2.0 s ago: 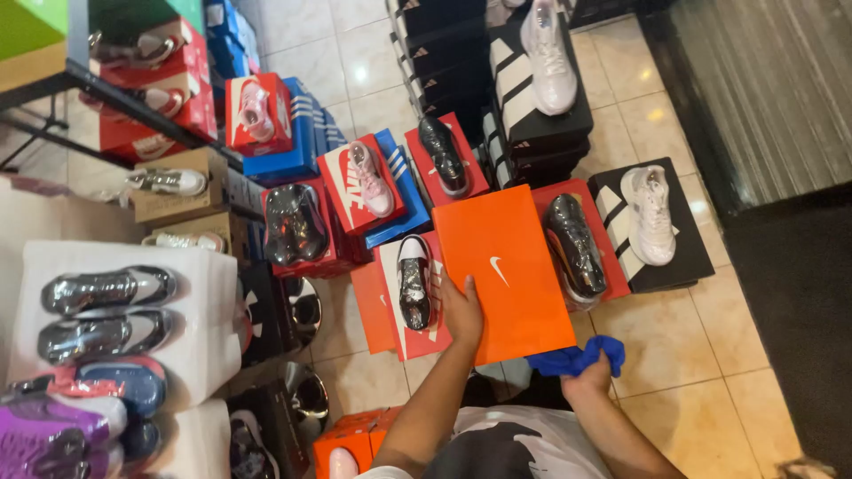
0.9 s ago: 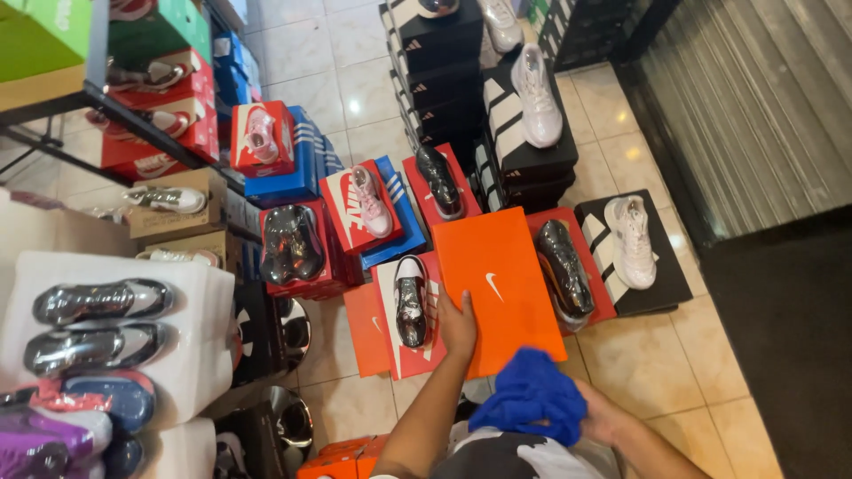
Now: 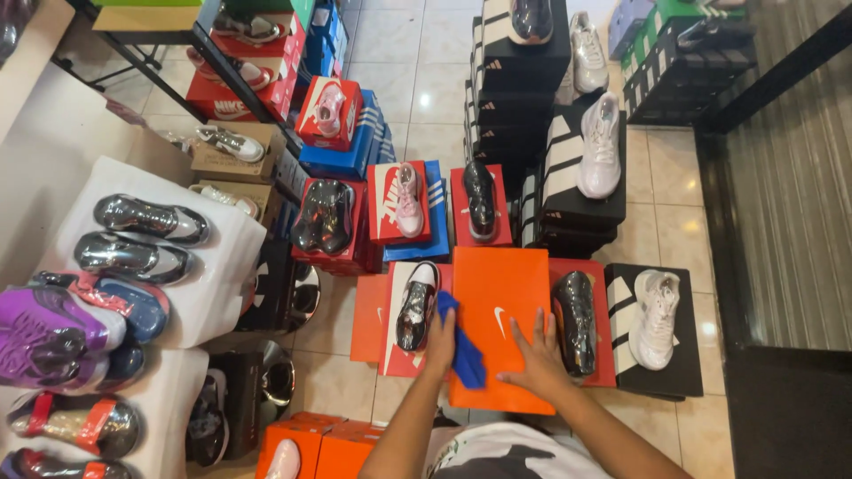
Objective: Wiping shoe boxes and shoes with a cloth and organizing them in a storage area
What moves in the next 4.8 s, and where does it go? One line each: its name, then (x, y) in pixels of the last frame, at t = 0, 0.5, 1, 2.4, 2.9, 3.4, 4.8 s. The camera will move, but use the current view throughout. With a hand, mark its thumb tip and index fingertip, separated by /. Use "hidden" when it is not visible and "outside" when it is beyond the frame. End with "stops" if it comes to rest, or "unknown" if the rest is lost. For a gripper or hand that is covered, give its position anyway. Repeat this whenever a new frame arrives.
blue cloth: (461, 346) (452, 387) (450, 376) (529, 325) (531, 286) (496, 233) (542, 279)
orange Nike shoe box: (502, 327) (503, 325) (513, 320) (545, 307) (532, 316) (537, 306) (533, 327)
left hand: (450, 312)/(453, 308) (444, 355)/(452, 358) (437, 351)/(435, 347) (542, 319)/(511, 302) (518, 327)/(482, 309) (527, 314)/(514, 296) (488, 333)/(488, 312)
right hand: (501, 379)/(514, 321) (498, 372)/(517, 316) (521, 363)/(524, 309) (562, 286)/(561, 262) (520, 330)/(514, 298) (486, 237)/(492, 237) (523, 328)/(518, 288)

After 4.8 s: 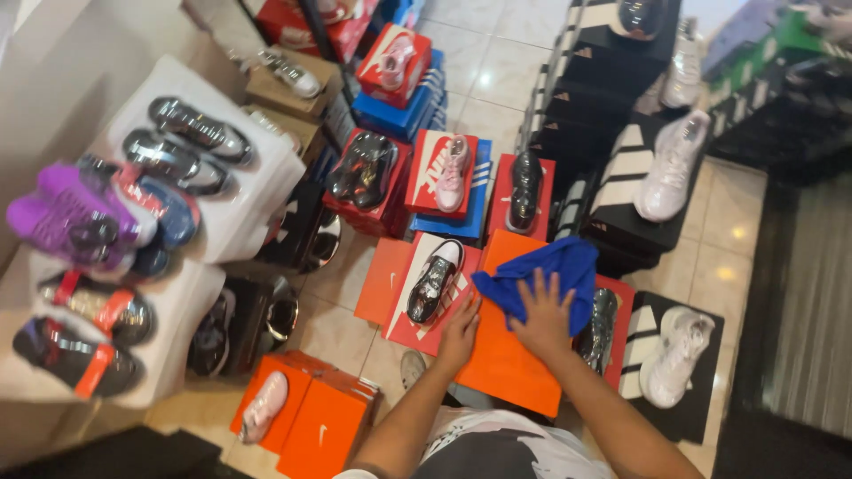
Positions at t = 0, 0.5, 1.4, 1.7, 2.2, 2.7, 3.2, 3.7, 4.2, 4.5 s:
blue cloth: (543, 279) (522, 281) (468, 358) (466, 339) (501, 358) (614, 353) (603, 301) (618, 330) (646, 305) (615, 391)
orange Nike shoe box: (522, 323) (492, 318) (501, 320) (502, 322) (521, 332) (551, 324) (561, 327) (564, 329) (554, 335) (546, 334)
left hand: (478, 318)/(483, 298) (449, 317)/(450, 296) (458, 354)/(481, 331) (465, 309)/(465, 308) (520, 300)/(513, 304) (615, 333)/(629, 297) (617, 290)/(617, 259) (628, 325)/(644, 301) (674, 293)/(688, 278) (632, 407)/(650, 400)
right hand: (512, 322)/(518, 282) (494, 309)/(516, 277) (512, 343)/(537, 327) (499, 348)/(532, 330) (593, 361)/(582, 327) (657, 387)/(653, 354) (666, 401)/(655, 370) (673, 397)/(661, 365) (666, 395)/(649, 363) (659, 384)/(641, 356)

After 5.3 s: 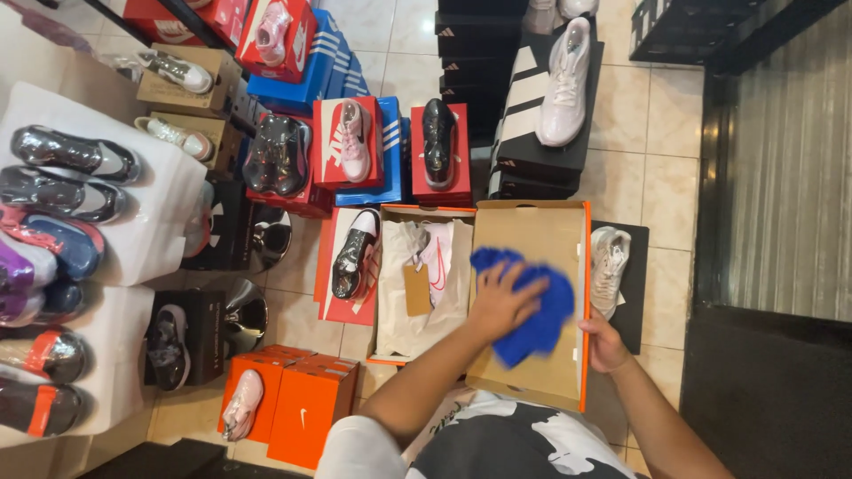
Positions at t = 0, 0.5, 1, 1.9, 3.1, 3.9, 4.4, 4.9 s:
blue cloth: (526, 306) (518, 322) (535, 332) (439, 355) (376, 338) (442, 393) (438, 460) outside
orange Nike shoe box: (477, 295) (476, 296) (477, 292) (468, 303) (446, 291) (452, 288) (428, 336) (349, 453)
left hand: (540, 303)/(549, 283) (532, 319)/(540, 302) (553, 337)/(563, 319) (440, 351)/(452, 334) (387, 326)/(393, 316) (424, 347)/(418, 354) (404, 429)/(405, 420) outside
right hand: (583, 325)/(568, 299) (582, 320)/(565, 287) (586, 318)/(567, 289) (534, 334)/(539, 293) (437, 315)/(468, 285) (454, 240)/(468, 221) (444, 299)/(439, 274) (325, 454)/(326, 411)

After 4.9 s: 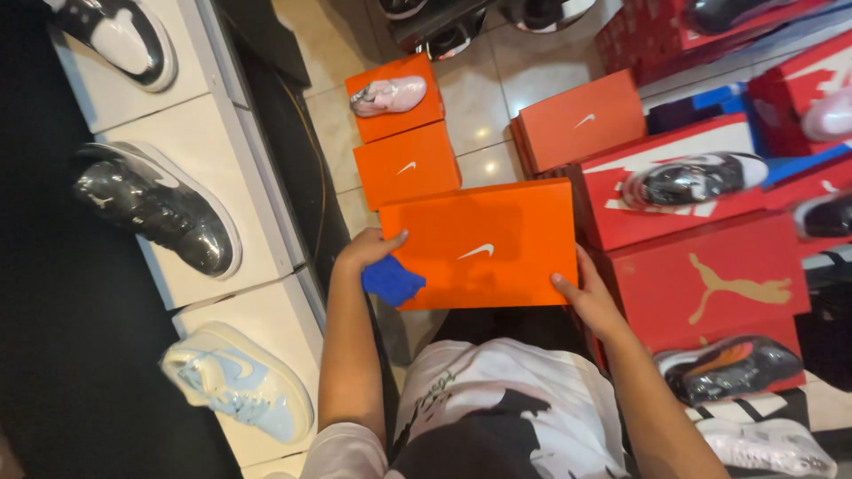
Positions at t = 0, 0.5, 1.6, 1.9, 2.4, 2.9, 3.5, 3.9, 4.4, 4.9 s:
blue cloth: (391, 281) (358, 222) (340, 196) (371, 156) (511, 123) (574, 160) (567, 149) (583, 134) (676, 247) (692, 381)
orange Nike shoe box: (479, 247) (415, 196) (388, 181) (398, 146) (384, 158) stops
orange Nike shoe box: (580, 121) (580, 121) (580, 121) (580, 121) (580, 121) (532, 146) (530, 128) (540, 92) (615, 151) (690, 311)
left hand: (410, 237)/(398, 246) (364, 193)/(359, 199) (351, 171)/(340, 182) (359, 133)/(358, 142) (495, 159)/(487, 159) (491, 163)/(482, 173) (490, 138)/(472, 144) (493, 100)/(457, 117) (502, 136)/(492, 142) (619, 229)/(603, 224)
right hand: (547, 272)/(570, 242) (451, 182)/(469, 182) (423, 155)/(443, 156) (428, 141)/(439, 122) (508, 115)/(517, 115) (563, 149)/(584, 148) (559, 133)/(574, 136) (574, 113)/(586, 112) (686, 242)/(696, 201) (710, 390)/(715, 371)

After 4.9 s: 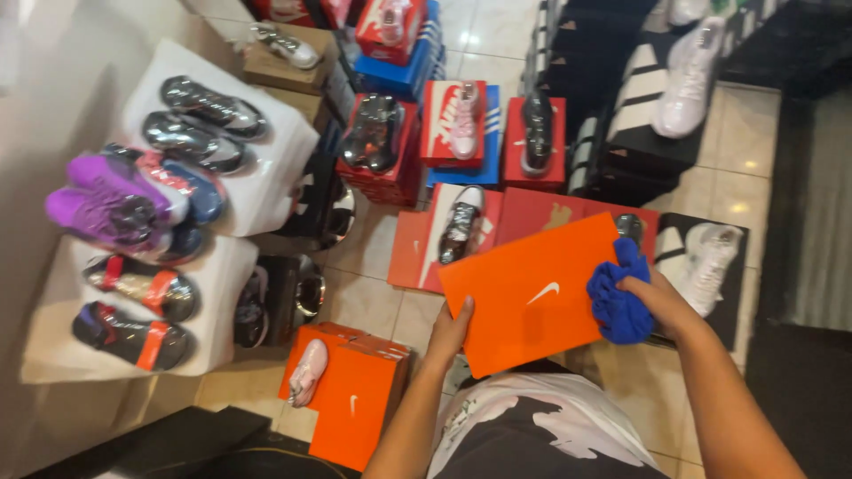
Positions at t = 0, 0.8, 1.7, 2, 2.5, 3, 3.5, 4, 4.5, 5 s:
blue cloth: (620, 293) (574, 203) (582, 191) (553, 245) (531, 147) (538, 132) (549, 246) (543, 253) (549, 249) (563, 211)
orange Nike shoe box: (538, 293) (565, 232) (549, 227) (554, 215) (554, 210) (563, 198) (560, 193) (552, 196) (541, 212) (532, 206)
left hand: (467, 301)/(466, 302) (497, 236)/(487, 224) (502, 230)/(492, 221) (497, 221)/(487, 211) (501, 219)/(488, 217) (511, 208)/(496, 205) (502, 212)/(489, 206) (500, 211)/(489, 210) (499, 197)/(492, 193) (500, 191)/(483, 187)
right hand: (629, 286)/(619, 269) (544, 218)/(558, 192) (561, 205)/(567, 176) (540, 267)/(529, 241) (538, 145)/(543, 127) (536, 133)/(534, 124) (575, 269)/(549, 263) (550, 286)/(541, 245) (542, 277)/(549, 231) (554, 210)/(574, 210)

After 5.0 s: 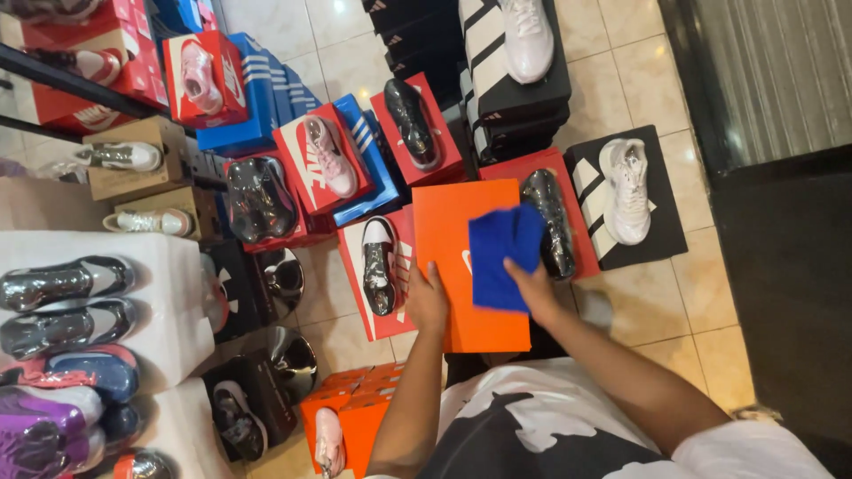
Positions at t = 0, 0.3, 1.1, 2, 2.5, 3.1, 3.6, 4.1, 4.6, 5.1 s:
blue cloth: (505, 255) (505, 245) (545, 322) (501, 371) (461, 303) (416, 316) (561, 236) (553, 206) (435, 275) (546, 180)
orange Nike shoe box: (471, 266) (476, 270) (474, 255) (478, 255) (471, 273) (480, 283) (517, 260) (516, 233) (511, 233) (525, 237)
left hand: (432, 264)/(416, 259) (437, 266)/(421, 261) (445, 266)/(416, 249) (459, 276)/(462, 247) (465, 308)/(450, 292) (404, 298)/(406, 288) (589, 258)/(560, 224) (572, 230)/(543, 183) (461, 293)/(403, 272) (556, 169)/(533, 150)
right hand: (495, 263)/(517, 247) (502, 247)/(519, 235) (564, 313)/(547, 305) (522, 354)/(516, 363) (495, 322)/(485, 306) (506, 308)/(527, 262) (610, 291)/(617, 223) (630, 264)/(632, 204) (629, 263)/(629, 200) (644, 280)/(640, 208)

